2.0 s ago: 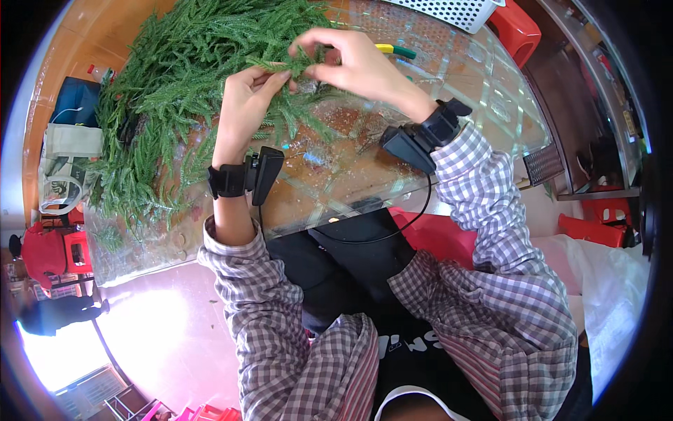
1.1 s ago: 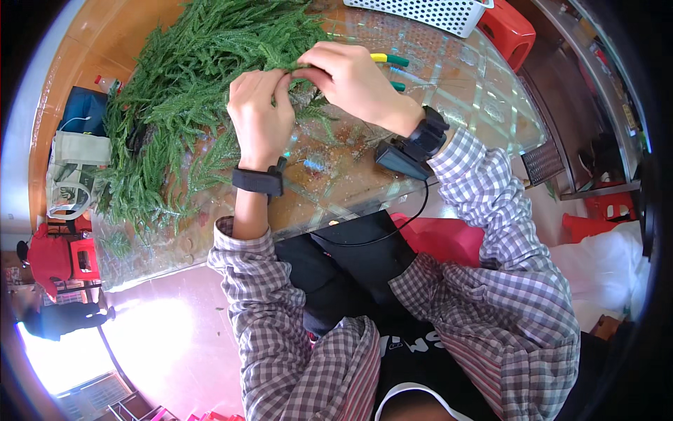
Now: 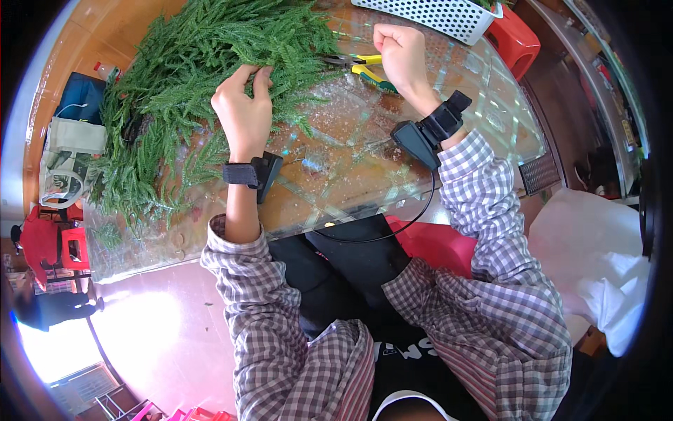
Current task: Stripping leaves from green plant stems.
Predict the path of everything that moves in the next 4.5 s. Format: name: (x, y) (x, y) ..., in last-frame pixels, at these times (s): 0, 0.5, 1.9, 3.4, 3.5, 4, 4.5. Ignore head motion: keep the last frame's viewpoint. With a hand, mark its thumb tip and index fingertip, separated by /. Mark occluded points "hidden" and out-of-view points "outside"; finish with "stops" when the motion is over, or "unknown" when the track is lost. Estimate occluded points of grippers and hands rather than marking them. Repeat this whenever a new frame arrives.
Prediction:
green conifer sprig: (286, 65) (304, 82) (299, 69) (310, 84) (310, 84) (312, 83) (317, 83)
left hand: (262, 70)/(265, 70) (297, 80)/(293, 81) (284, 74)/(281, 76) (305, 82)/(301, 85) (304, 82)/(298, 85) (307, 81)/(304, 83) (307, 79)/(306, 80)
right hand: (387, 39)/(384, 49) (310, 77)/(317, 63) (344, 52)/(341, 62) (319, 84)/(315, 77) (317, 82)/(313, 76) (318, 80)/(316, 73) (321, 72)/(322, 87)

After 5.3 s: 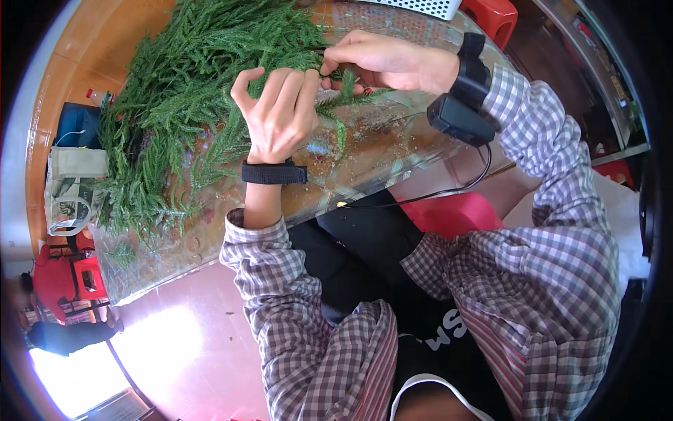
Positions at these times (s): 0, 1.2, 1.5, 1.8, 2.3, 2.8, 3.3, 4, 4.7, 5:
yellow and green pliers: (355, 42) (355, 42) (355, 42) (355, 42) (355, 42) (355, 42) (355, 42) (355, 42) (360, 22) (350, 11)
green conifer sprig: (328, 93) (285, 57) (294, 55) (293, 58) (300, 55) (301, 55) (300, 58) (288, 52) (270, 56) (272, 55)
left hand: (302, 83)/(312, 76) (262, 61)/(268, 64) (267, 61)/(267, 57) (280, 66)/(268, 57) (290, 76)/(286, 72) (291, 74)/(284, 70) (293, 72)/(295, 75) (267, 64)/(266, 66) (240, 67)/(249, 72) (244, 67)/(252, 74)
right hand: (317, 58)/(318, 79) (315, 39)/(315, 52) (322, 44)/(320, 39) (322, 50)/(314, 43) (337, 39)/(326, 33) (321, 56)/(319, 51) (317, 59)/(317, 52) (336, 24)/(339, 21) (371, 20)/(366, 28) (372, 15)/(359, 19)

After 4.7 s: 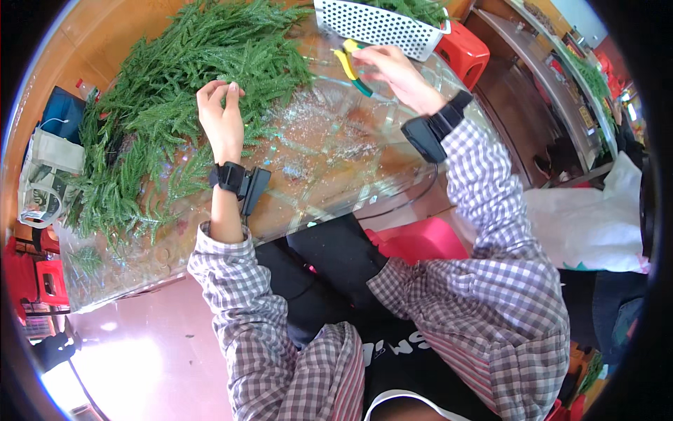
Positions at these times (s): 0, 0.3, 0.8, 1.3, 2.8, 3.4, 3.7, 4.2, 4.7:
yellow and green pliers: (348, 58) (344, 49) (314, 82) (312, 83) (318, 86) (308, 96) (306, 95) (310, 95) (311, 85)
green conifer sprig: (260, 79) (262, 78) (259, 72) (260, 66) (297, 109) (295, 118) (294, 117) (295, 117) (293, 107)
left hand: (231, 84)/(237, 91) (235, 85)/(241, 93) (244, 86)/(248, 93) (247, 82)/(249, 89) (276, 93)/(286, 104) (278, 101)/(284, 111) (277, 99)/(276, 87) (279, 99)/(279, 112) (275, 92)/(281, 104)
right hand: (355, 56)/(350, 63) (358, 52)/(345, 55) (325, 102)/(322, 86) (326, 107)/(324, 89) (325, 107)/(322, 93) (327, 118)/(318, 97) (329, 119)/(315, 97) (317, 120)/(318, 98) (315, 109)/(318, 89)

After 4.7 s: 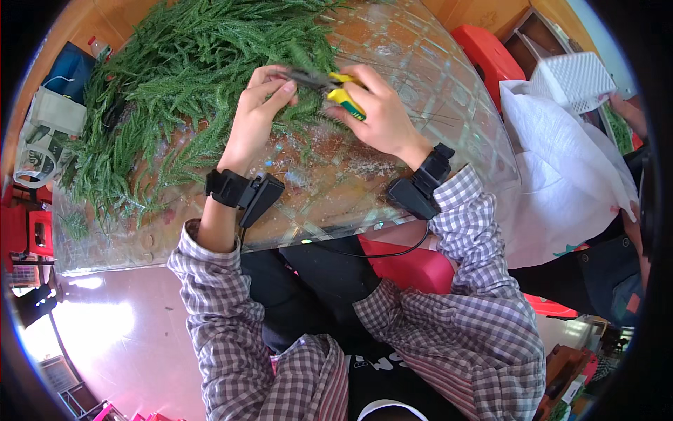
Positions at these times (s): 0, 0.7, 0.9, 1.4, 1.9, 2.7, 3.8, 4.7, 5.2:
yellow and green pliers: (332, 86) (398, 93) stops
green conifer sprig: (308, 105) (312, 99) (320, 100) (316, 96) (323, 105) outside (416, 4) stops
long branched green conifer sprig: hidden hidden hidden hidden hidden hidden (155, 70) (176, 36) (271, 80)
left hand: (291, 84)/(295, 98) (300, 91)/(300, 104) (310, 99)/(308, 110) (298, 83)/(303, 101) (308, 102)/(302, 125) (260, 67)/(269, 62) (144, 40)/(140, 37) outside (289, 43)/(279, 34)
right hand: (333, 111)/(341, 89) (349, 79)/(353, 72) (339, 92)/(338, 85) (332, 102)/(330, 83) (337, 104)/(328, 97) outside (357, 56)/(354, 54) (352, 51)/(351, 42) (304, 96)/(297, 94)

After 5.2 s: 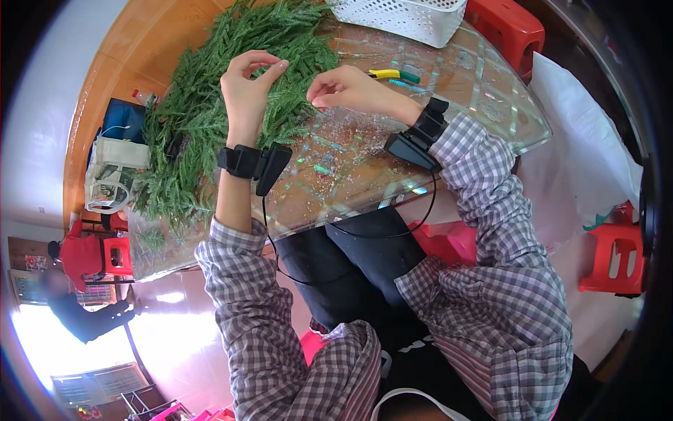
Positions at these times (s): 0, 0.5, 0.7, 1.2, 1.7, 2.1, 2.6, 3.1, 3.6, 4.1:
long branched green conifer sprig: (282, 97) (293, 67) (294, 53) (286, 51) (298, 58) (282, 54) (275, 50) (242, 74) (237, 72) (228, 60)
left hand: (285, 65)/(276, 61) (258, 82)/(278, 84) (288, 71)/(308, 72) (304, 68)/(282, 62) (300, 75)/(306, 69) (305, 72)/(302, 65) (310, 74)/(301, 61) (278, 76)/(271, 76) (272, 75)/(264, 73) (278, 73)/(266, 65)
right hand: (312, 101)/(309, 101) (322, 77)/(316, 84) (323, 69)/(315, 73) (324, 82)/(317, 90) (327, 87)/(319, 90) (326, 90)/(320, 96) (328, 95)/(322, 102) (338, 76)/(332, 86) (339, 81)/(336, 94) (334, 97)/(335, 106)

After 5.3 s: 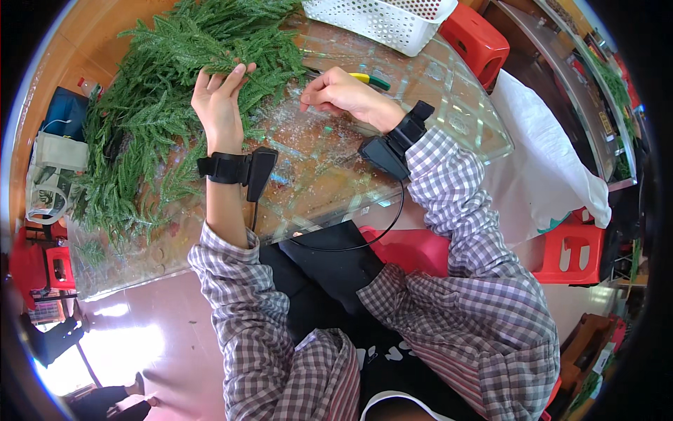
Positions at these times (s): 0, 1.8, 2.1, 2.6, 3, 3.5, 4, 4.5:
long branched green conifer sprig: (187, 47) (275, 79) (277, 77) (281, 52) (276, 50) (281, 54) (285, 53) (300, 68)
left hand: (239, 68)/(228, 61) (227, 134)/(225, 108) (228, 126)/(228, 100) (203, 101)/(201, 99) (214, 92)/(210, 92) (205, 77)/(218, 67) (208, 82)/(224, 72) (218, 81)/(239, 72)
right hand: (305, 97)/(302, 106) (322, 62)/(316, 59) (323, 57)/(319, 56) (362, 32)/(357, 33) (367, 35)/(363, 36) (348, 45)/(342, 41) (349, 41)/(345, 31) (359, 43)/(348, 40)

